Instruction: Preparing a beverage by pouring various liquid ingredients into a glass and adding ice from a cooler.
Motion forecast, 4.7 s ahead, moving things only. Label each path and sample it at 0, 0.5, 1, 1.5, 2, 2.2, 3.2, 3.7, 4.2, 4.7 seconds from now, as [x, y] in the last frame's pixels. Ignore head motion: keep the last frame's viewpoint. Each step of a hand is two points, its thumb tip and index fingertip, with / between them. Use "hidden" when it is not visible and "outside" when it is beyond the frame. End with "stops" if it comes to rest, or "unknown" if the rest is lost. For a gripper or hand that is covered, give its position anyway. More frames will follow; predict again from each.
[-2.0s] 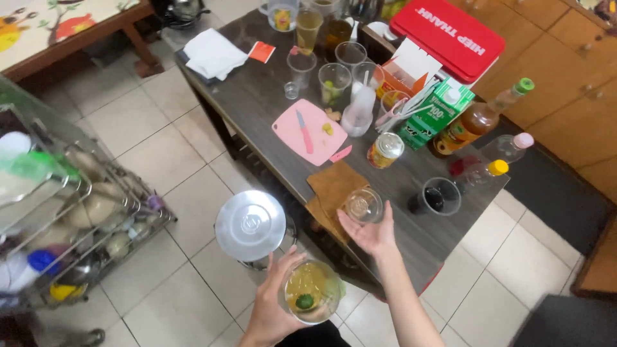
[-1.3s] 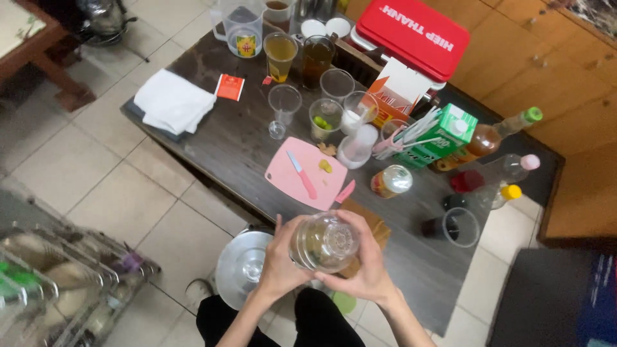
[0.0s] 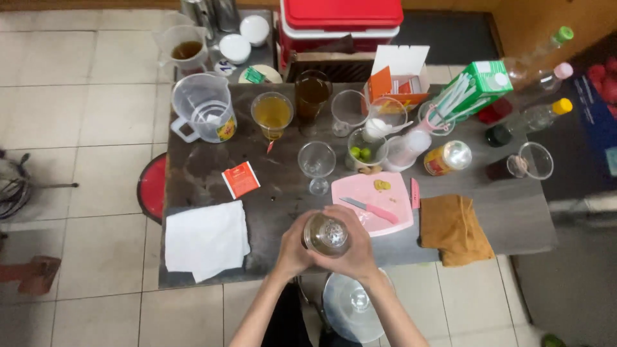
clear plastic shaker cup: [321, 234] [322, 232] [310, 236] [309, 238] [343, 248] [409, 280] outside outside outside outside
clear domed shaker strainer lid: [330, 234] [326, 225] [313, 230] [312, 233] [360, 271] [439, 321] outside outside outside outside
small clear shaker cap: [318, 186] [318, 186] [319, 188] [338, 240] [353, 291] [421, 333] outside outside outside hidden
left hand: [328, 249]/[318, 214] [329, 244]/[320, 212] [319, 271]/[292, 206] [293, 213]/[308, 228] [329, 232]/[347, 243] [393, 261]/[405, 269] outside outside outside outside
right hand: [307, 252]/[324, 216] [301, 241]/[324, 209] [328, 193]/[327, 194] [330, 261]/[336, 228] [366, 295]/[360, 260] outside/[449, 283] outside outside outside outside

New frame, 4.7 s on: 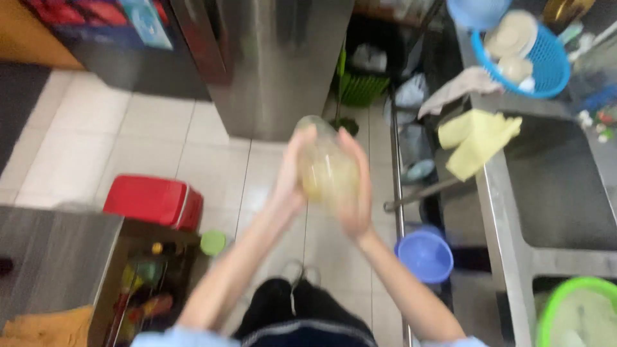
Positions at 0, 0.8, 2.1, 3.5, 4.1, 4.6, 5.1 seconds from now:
clear plastic shaker cup: [321, 157] [321, 161] [329, 167] [359, 167] [354, 179] [369, 166] [353, 164]
clear domed shaker strainer lid: [334, 187] [330, 173] [339, 196] [369, 218] [358, 241] [364, 234] [354, 226]
small clear shaker cap: hidden hidden hidden [377, 252] [364, 272] [365, 270] [356, 257]
left hand: [319, 137]/[319, 125] [309, 134]/[317, 136] [310, 140]/[318, 136] [338, 139]/[353, 139] [350, 169]/[362, 162] [338, 162]/[362, 160] [332, 145]/[347, 144]
right hand: [348, 207]/[348, 130] [348, 185]/[350, 136] [366, 172]/[361, 142] [380, 250]/[386, 204] [386, 190]/[373, 141] [397, 217]/[389, 134] [379, 181]/[376, 144]

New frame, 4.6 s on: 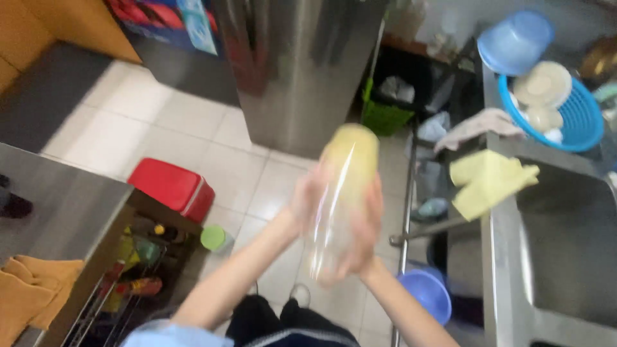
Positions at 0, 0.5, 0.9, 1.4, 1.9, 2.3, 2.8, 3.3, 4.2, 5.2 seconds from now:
clear plastic shaker cup: [347, 169] [335, 165] [304, 192] [155, 332] outside outside outside outside outside outside
clear domed shaker strainer lid: [333, 231] [326, 224] [302, 262] outside outside outside outside outside outside outside
small clear shaker cap: [326, 266] [322, 254] [299, 299] outside outside outside outside outside outside outside
left hand: [323, 164]/[350, 169] [321, 146]/[337, 150] [301, 171]/[326, 187] [142, 305]/[164, 296] outside outside outside outside outside outside
right hand: [351, 207]/[365, 138] [349, 179]/[354, 147] [303, 206]/[315, 159] outside/[156, 298] outside outside outside outside outside outside

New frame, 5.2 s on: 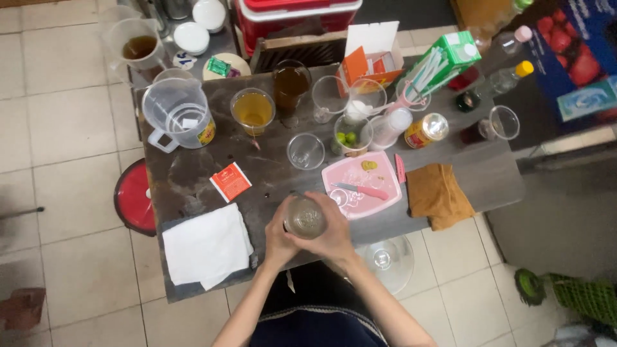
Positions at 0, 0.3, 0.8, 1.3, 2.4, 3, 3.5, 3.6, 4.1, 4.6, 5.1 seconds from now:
clear plastic shaker cup: [303, 219] [307, 222] [313, 212] [318, 210] [316, 215] [317, 215] [316, 215] [311, 216] [291, 223] [289, 212] [277, 181]
clear domed shaker strainer lid: [306, 217] [315, 222] [329, 209] [338, 207] [337, 211] [341, 211] [372, 199] [381, 195] [348, 195] [350, 200] [350, 194]
left hand: [312, 233]/[292, 201] [317, 233]/[302, 198] [330, 231]/[305, 191] [331, 228]/[311, 190] [333, 233]/[304, 195] [332, 232]/[306, 194] [329, 235]/[305, 193] [326, 235]/[300, 194] [310, 238]/[278, 202] [309, 231]/[275, 195] [293, 197]/[271, 156]
right hand: [287, 239]/[307, 195] [303, 251]/[301, 200] [317, 246]/[321, 182] [338, 247]/[329, 180] [323, 251]/[326, 184] [337, 254]/[332, 184] [366, 225]/[381, 163] [360, 215]/[383, 168] [323, 219]/[354, 176] [328, 229]/[358, 174] [333, 224]/[364, 174]

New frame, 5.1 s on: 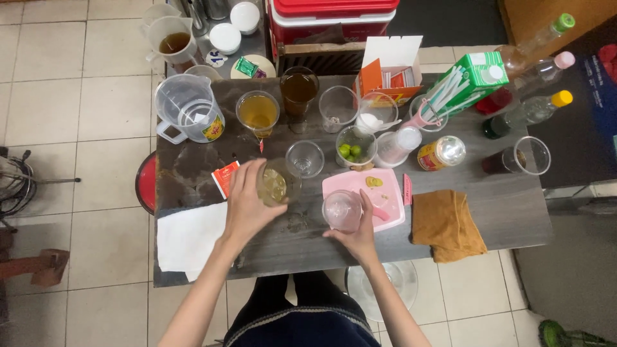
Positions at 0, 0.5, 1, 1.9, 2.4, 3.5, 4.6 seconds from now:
clear plastic shaker cup: [268, 186] [267, 166] [262, 162] [262, 160] [261, 157] [276, 151] [271, 139]
left hand: [283, 204]/[265, 161] [281, 188]/[270, 139] [272, 181]/[273, 137] [271, 184]/[280, 139] [271, 181]/[284, 138] [274, 178]/[300, 140] [281, 164]/[298, 125]
right hand: [325, 237]/[365, 191] [341, 248]/[366, 202] [348, 208]/[349, 198] [315, 169]/[312, 176] [317, 172]/[313, 176] [320, 169]/[317, 173] [347, 175]/[344, 166]

